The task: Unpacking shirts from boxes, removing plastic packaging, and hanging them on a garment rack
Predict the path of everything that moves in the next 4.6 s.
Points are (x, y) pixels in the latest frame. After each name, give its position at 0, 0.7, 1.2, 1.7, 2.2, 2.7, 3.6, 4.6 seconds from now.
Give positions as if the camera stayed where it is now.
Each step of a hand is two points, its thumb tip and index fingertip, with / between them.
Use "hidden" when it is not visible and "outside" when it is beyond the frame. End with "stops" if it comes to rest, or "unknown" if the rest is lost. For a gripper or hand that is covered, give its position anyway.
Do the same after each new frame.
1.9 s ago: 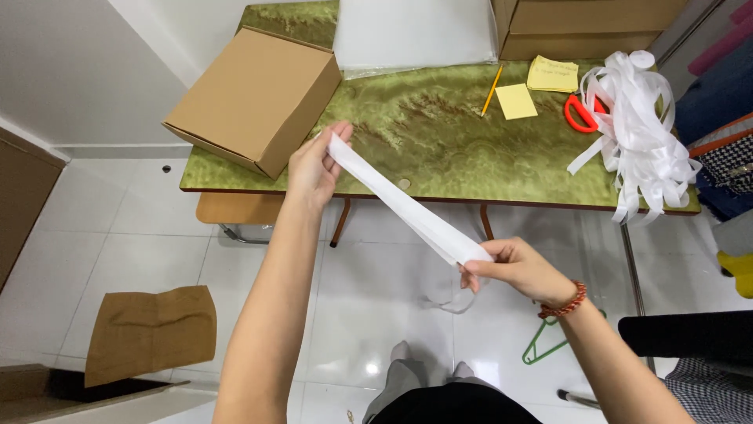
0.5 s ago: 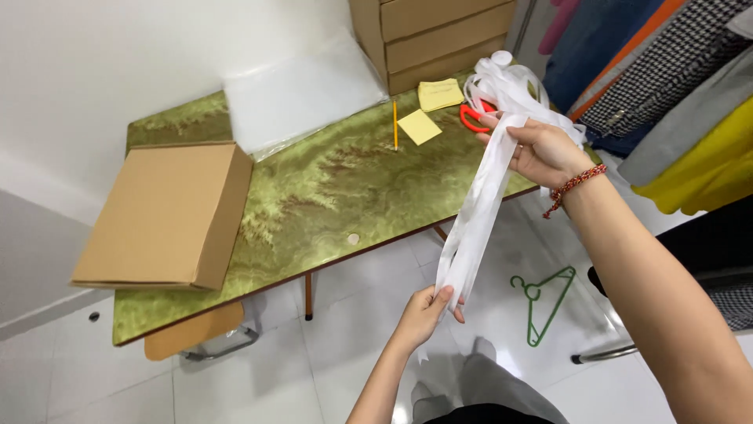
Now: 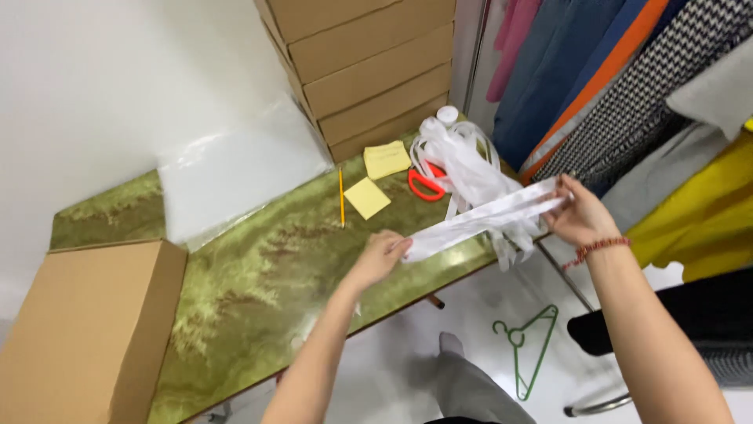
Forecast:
white ribbon: (482, 219) (476, 163) hidden hidden hidden hidden hidden hidden
brown cardboard mailer box: (88, 336) (88, 336) (88, 336) (88, 336) (88, 336) (109, 336) (116, 345) (162, 357)
left hand: (409, 242)/(406, 248) (440, 133)/(437, 107) (353, 220)/(346, 209) (195, 365)/(180, 364) outside outside outside outside
right hand: (559, 172)/(555, 179) (509, 211)/(515, 194) (436, 199)/(443, 173) (256, 286)/(248, 268) (136, 324)/(167, 325) (140, 317)/(169, 326) (156, 330)/(189, 328) (173, 404)/(181, 411)

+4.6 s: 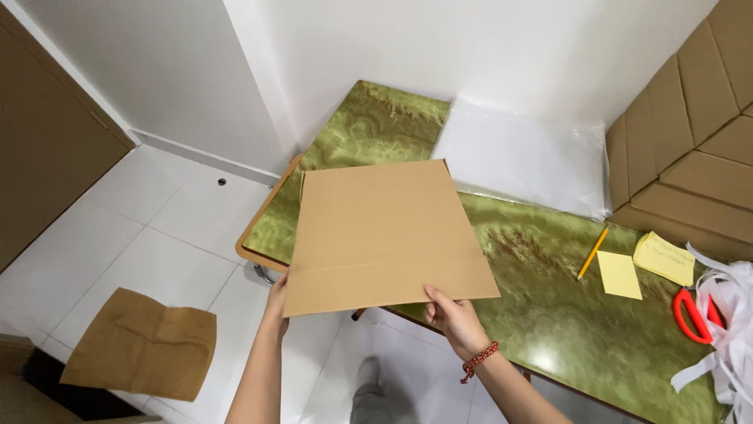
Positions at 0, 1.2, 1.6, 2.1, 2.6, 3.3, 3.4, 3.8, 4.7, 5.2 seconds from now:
brown cardboard mailer box: (386, 236) (361, 160) (360, 168) stops
clear plastic zip bag: hidden (340, 183) (347, 196) (346, 153) (345, 150) (325, 215) (323, 224) (317, 231) (314, 222) (334, 233)
black long-sleeved shirt: hidden (335, 168) (335, 168) (344, 166) (342, 168) (340, 198) stops
left hand: (300, 277)/(301, 266) (299, 209)/(293, 185) (305, 218)/(286, 193) (282, 144)/(286, 137) (261, 136)/(273, 127) (241, 231)/(258, 224) (235, 246)/(252, 239) (243, 264)/(243, 239) (258, 237)/(264, 225) (264, 238)/(259, 239)
right hand: (425, 287)/(424, 295) (367, 149)/(379, 141) (405, 232)/(396, 197) (411, 158)/(418, 143) (415, 130)/(412, 116) (448, 221)/(434, 214) (446, 236)/(434, 227) (442, 249)/(435, 236) (300, 273)/(305, 270) (324, 232)/(332, 221)

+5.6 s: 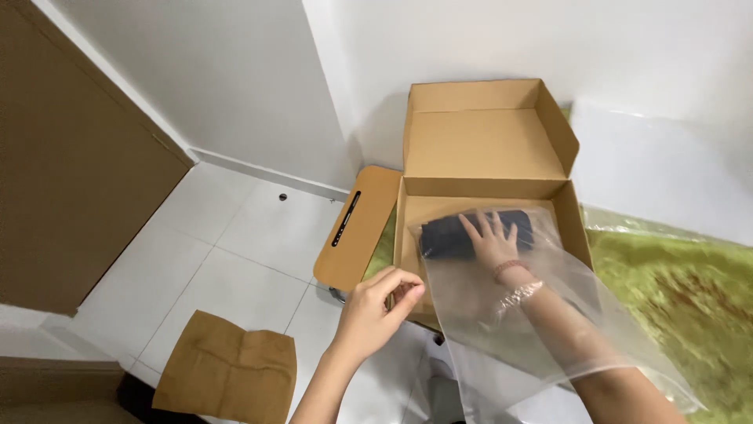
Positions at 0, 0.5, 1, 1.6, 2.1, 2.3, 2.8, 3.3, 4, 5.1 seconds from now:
clear plastic zip bag: (524, 312) (534, 284) (609, 248) (465, 218) (446, 207) (448, 208) (448, 208) (448, 208) hidden hidden
black long-sleeved shirt: (474, 234) (455, 207) (489, 195) (571, 221) (709, 260) (729, 319) outside outside hidden hidden
left hand: (419, 289)/(419, 294) (407, 238)/(409, 236) (450, 223)/(445, 224) (346, 205)/(359, 207) (386, 244)/(359, 233) (442, 273)/(413, 237) outside outside outside unknown
right hand: (486, 241)/(462, 215) (463, 234)/(464, 199) (501, 200)/(490, 205) (566, 228)/(582, 211) (698, 279)/(720, 256) outside outside outside unknown

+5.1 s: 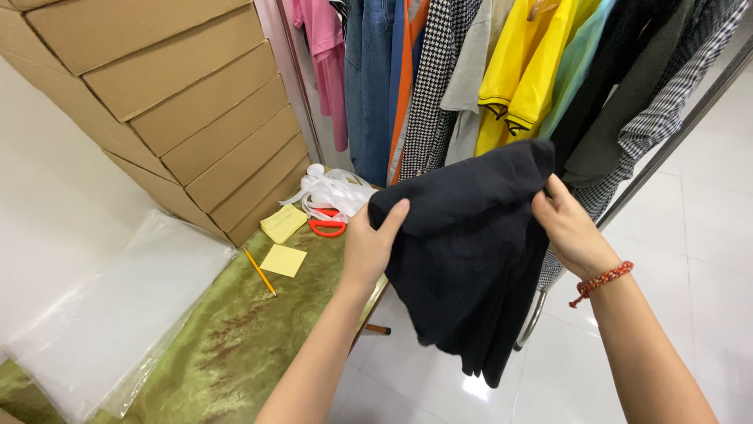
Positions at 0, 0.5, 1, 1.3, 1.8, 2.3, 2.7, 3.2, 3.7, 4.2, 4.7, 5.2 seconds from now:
black long-sleeved shirt: (465, 241) (460, 259) (489, 277) (485, 291) (504, 288) (556, 210) (536, 136) (521, 107) (514, 106) (523, 154) (522, 220) (515, 227)
silver metal hanger: hidden hidden hidden hidden hidden outside outside outside outside outside (632, 139) (561, 159)
left hand: (410, 203)/(405, 203) (399, 212)/(409, 208) (460, 228)/(457, 223) (483, 230)/(480, 218) (526, 255)/(506, 232) (509, 145)/(512, 150) (535, 77)/(536, 91) (560, 63)/(562, 72) (543, 69)/(551, 63) (558, 107)/(558, 103) (547, 155)/(546, 144) (502, 156)/(495, 157)
right hand: (519, 195)/(526, 159) (512, 202)/(517, 195) (537, 204)/(526, 183) (538, 236)/(536, 212) (541, 193)/(532, 185) (564, 149)/(562, 130) (589, 56)/(572, 51) outside outside outside (672, 75)/(661, 105) (606, 132)/(592, 163)

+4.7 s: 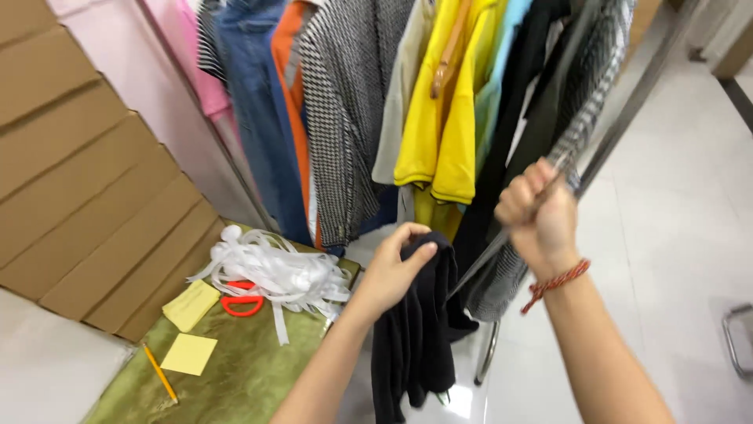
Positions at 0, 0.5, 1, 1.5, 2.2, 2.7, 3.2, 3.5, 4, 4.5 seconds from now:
black long-sleeved shirt: (414, 324) (407, 334) (441, 312) (471, 318) (471, 338) (536, 353) (543, 378) (523, 371) (580, 396) (569, 354)
silver metal hanger: (518, 224) (462, 232) (502, 235) (534, 225) (558, 237) (571, 270) (574, 282) (567, 287) (525, 250) (506, 210)
left hand: (434, 245)/(434, 230) (375, 264)/(367, 266) (376, 264)/(375, 259) (379, 241)/(378, 247) (385, 251)/(391, 241) (464, 264)/(461, 259) (502, 254)/(507, 250) (498, 237)/(503, 232) (467, 211)/(474, 196) (362, 122)/(381, 120)
right hand: (545, 158)/(538, 191) (499, 205)/(490, 239) (552, 191)/(537, 222) (599, 180)/(586, 212) (616, 186)/(603, 237) (578, 226)/(566, 277) (638, 325)/(656, 324) outside outside/(618, 363) outside/(621, 315)

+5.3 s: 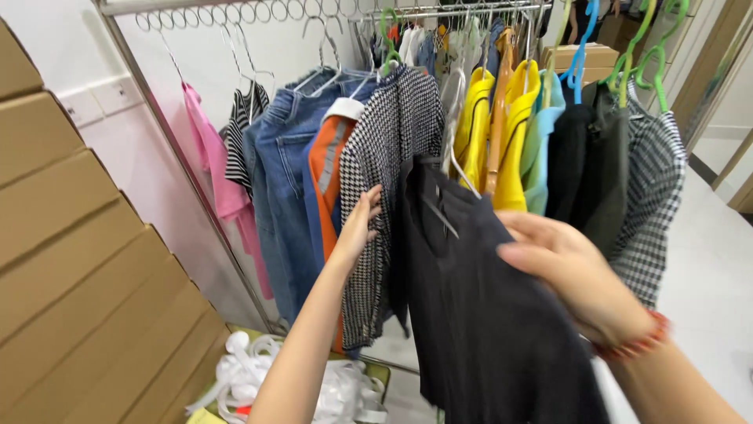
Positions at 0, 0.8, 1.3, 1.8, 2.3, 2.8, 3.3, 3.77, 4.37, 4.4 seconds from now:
black long-sleeved shirt: (482, 306) (389, 212) (407, 236) (398, 204) (397, 190) (401, 180) (401, 180) hidden hidden hidden
silver metal hanger: (453, 177) (425, 70) (428, 94) (425, 73) (423, 80) (420, 77) (420, 77) hidden hidden hidden
yellow polo shirt: (500, 135) (500, 135) (500, 135) (500, 135) (500, 135) (490, 208) (491, 210) (443, 290) hidden hidden
left hand: (364, 194)/(385, 189) (378, 220)/(370, 186) (401, 204)/(394, 170) (401, 198)/(384, 157) (408, 206)/(399, 174) (410, 215)/(398, 179) (415, 252)/(415, 229) outside/(313, 405) outside outside
right hand: (500, 255)/(473, 229) (396, 128)/(403, 116) (406, 151)/(413, 139) (405, 127)/(412, 115) (397, 124)/(409, 123) (465, 147)/(465, 153) (424, 151)/(426, 136) (299, 350)/(284, 340) outside outside

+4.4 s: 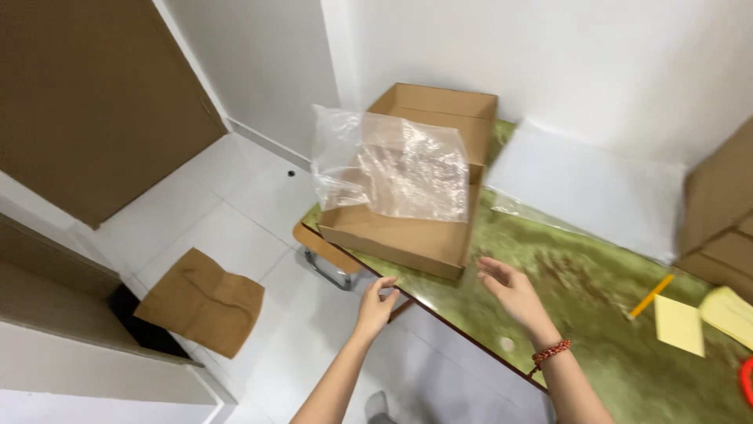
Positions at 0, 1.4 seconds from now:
left hand: (398, 290)/(395, 277) (308, 190)/(311, 196)
right hand: (482, 279)/(482, 257) (458, 176)/(460, 179)

